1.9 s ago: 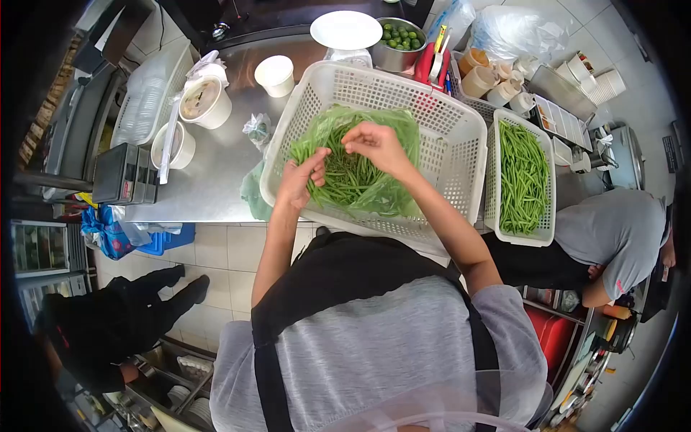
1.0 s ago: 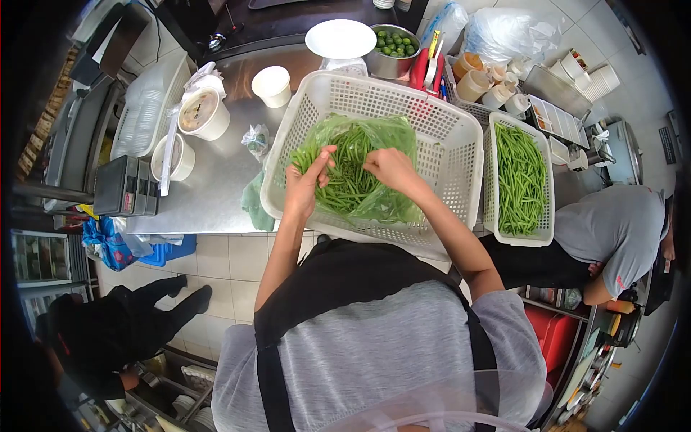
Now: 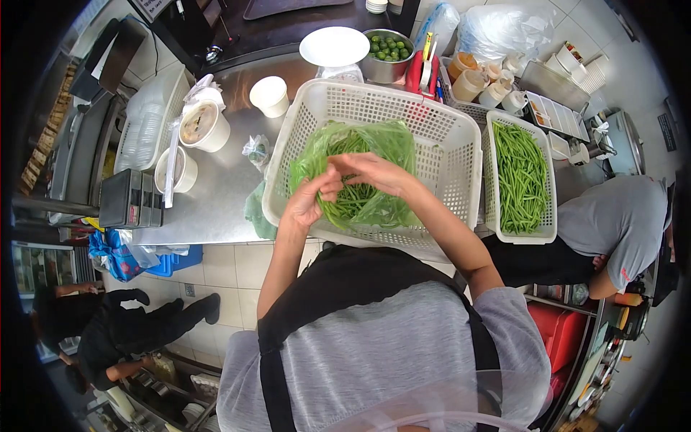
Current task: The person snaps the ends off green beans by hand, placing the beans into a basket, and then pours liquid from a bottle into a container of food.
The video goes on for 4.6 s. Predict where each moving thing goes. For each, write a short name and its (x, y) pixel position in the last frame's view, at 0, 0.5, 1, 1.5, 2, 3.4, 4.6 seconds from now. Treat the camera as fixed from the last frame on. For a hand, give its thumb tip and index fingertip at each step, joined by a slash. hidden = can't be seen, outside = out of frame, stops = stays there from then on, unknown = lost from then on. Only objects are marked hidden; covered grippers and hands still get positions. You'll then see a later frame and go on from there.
bunch of green beans: (321, 186) (363, 171) (523, 131) hidden hidden hidden hidden
left hand: (331, 169)/(331, 167) (369, 182)/(378, 181) (358, 158)/(369, 160) (359, 132)/(375, 122) (316, 160)/(320, 151) (317, 157)/(322, 152) (327, 168)/(335, 165)
right hand: (342, 158)/(335, 170) (366, 140)/(358, 155) (512, 128)/(519, 133) (399, 177)/(394, 186) (496, 142)/(497, 137) (359, 174)/(355, 174) (365, 164)/(360, 161)

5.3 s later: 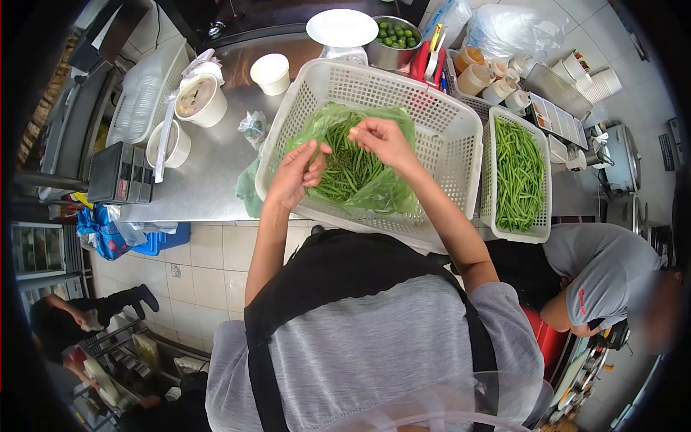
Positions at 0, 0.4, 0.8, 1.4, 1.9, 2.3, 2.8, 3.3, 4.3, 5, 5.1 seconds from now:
left hand: (317, 144)/(329, 152) (325, 157)/(329, 164) (337, 163)/(336, 155) (339, 149)/(344, 152) (319, 133)/(330, 128) (298, 135)/(311, 137) (317, 155)/(319, 149) (333, 154)/(331, 148) (308, 141)/(320, 136) (329, 160)/(322, 154) (334, 159)/(328, 155)
right hand: (352, 134)/(354, 141) (354, 175)/(362, 172) (366, 164)/(368, 162) (349, 149)/(349, 152) (350, 131)/(347, 134) (336, 174)/(340, 175) (338, 179)/(337, 176) (345, 145)/(343, 149) (344, 133)/(342, 134) (344, 157)/(345, 155) (347, 150)/(348, 148)

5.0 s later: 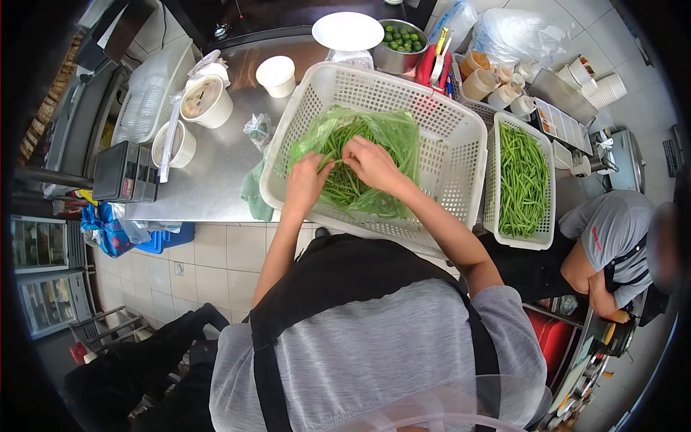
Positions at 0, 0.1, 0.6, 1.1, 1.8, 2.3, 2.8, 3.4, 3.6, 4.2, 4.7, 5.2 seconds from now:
bunch of green beans: (323, 162) (325, 162) (307, 151) (297, 149) (299, 168) (303, 152) (330, 163) (327, 156) (320, 157) (308, 154) (295, 151) (302, 157)
single green bean: hidden hidden hidden hidden hidden hidden hidden (350, 156) (361, 163) (337, 155) (334, 148) hidden
left hand: (333, 163)/(326, 157) (339, 162)/(332, 159) (326, 148)/(329, 149) (317, 142)/(322, 139) (285, 139)/(292, 153) (323, 146)/(327, 145) (337, 167)/(335, 159) (341, 157)/(337, 154) (337, 154)/(334, 151) (327, 151)/(323, 149) (317, 146)/(319, 143) (320, 148)/(327, 146)
right hand: (348, 161)/(350, 159) (351, 154)/(353, 152) (346, 166)/(343, 168) (354, 137)/(352, 136) (349, 186)/(350, 182) (349, 180)/(352, 174) (358, 159)/(354, 152) (350, 141)/(348, 146) (355, 142)/(352, 148) (348, 160)/(350, 159) (350, 149)/(351, 151) (361, 127)/(359, 134)

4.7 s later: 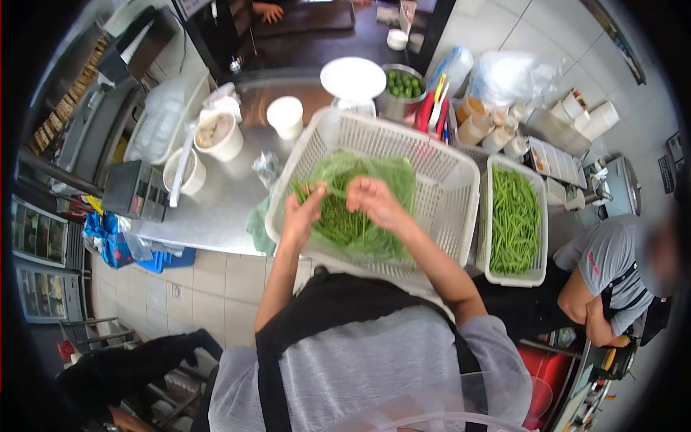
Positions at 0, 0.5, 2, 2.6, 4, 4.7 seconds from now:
bunch of green beans: (300, 192) (306, 199) (342, 209) (322, 193) (302, 192) (339, 191)
left hand: (320, 190)/(322, 186) (323, 192)/(329, 190) (341, 218)/(336, 213) (332, 190)/(337, 193) (294, 165)/(303, 170) (346, 195)/(341, 186)
right hand: (350, 194)/(350, 195) (361, 173)/(358, 180) (357, 206)/(353, 205) (343, 204)/(341, 204) (336, 182)/(336, 172) (360, 183)/(358, 181)

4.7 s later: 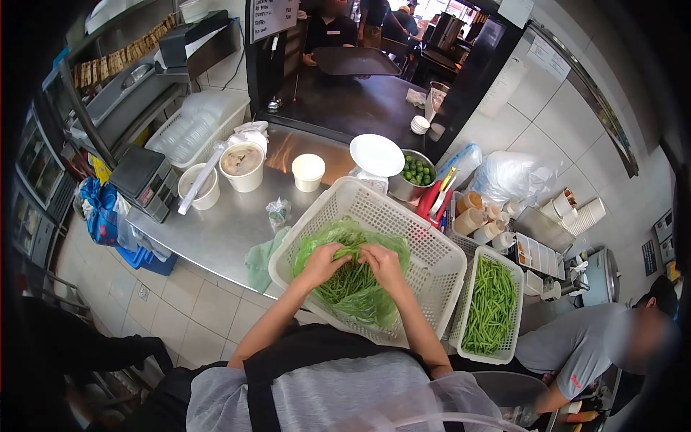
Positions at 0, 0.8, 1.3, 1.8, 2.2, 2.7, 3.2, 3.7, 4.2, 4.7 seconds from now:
bunch of green beans: (343, 253) (323, 240) (329, 246) (321, 242) (319, 240) (319, 242) (312, 236) (331, 252) (345, 259) (347, 263)
single green bean: hidden hidden (353, 246) (353, 239) (353, 237) (358, 238) (327, 256) hidden hidden hidden
left hand: (349, 258)/(346, 249) (335, 237)/(337, 235) (345, 245)/(350, 239) (338, 238)/(344, 234) (335, 234)/(341, 231) (336, 235)/(342, 233) (325, 229)/(329, 236) (347, 256)/(346, 255) (349, 265)/(343, 259) (346, 268)/(346, 257)
right hand: (365, 251)/(363, 248) (349, 263)/(344, 259) (370, 246)/(361, 246) (375, 246)/(370, 240) (376, 246)/(368, 239) (377, 245)/(376, 247) (352, 283)/(349, 278) (357, 264)/(355, 264) (365, 263)/(368, 261) (364, 262)/(365, 262)

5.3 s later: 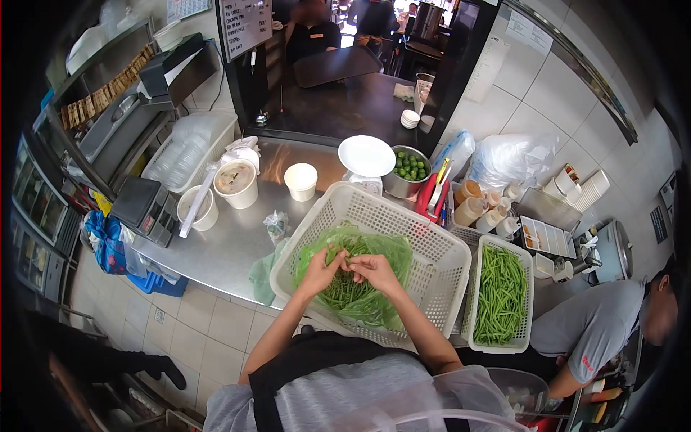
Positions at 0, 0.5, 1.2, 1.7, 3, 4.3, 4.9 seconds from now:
bunch of green beans: (329, 257) (313, 248) (313, 257) (321, 254) (324, 256) (313, 262) (323, 254)
left hand: (343, 252)/(345, 250) (329, 243)/(332, 246) (321, 239)/(324, 246) (335, 255)/(342, 246) (341, 253)/(345, 253) (319, 239)/(323, 251) (341, 258)/(342, 254)
right hand: (352, 267)/(347, 265) (370, 247)/(363, 246) (352, 301)/(344, 298) (351, 270)/(349, 264) (350, 262)/(344, 262) (366, 284)/(358, 279) (364, 263)/(363, 261)

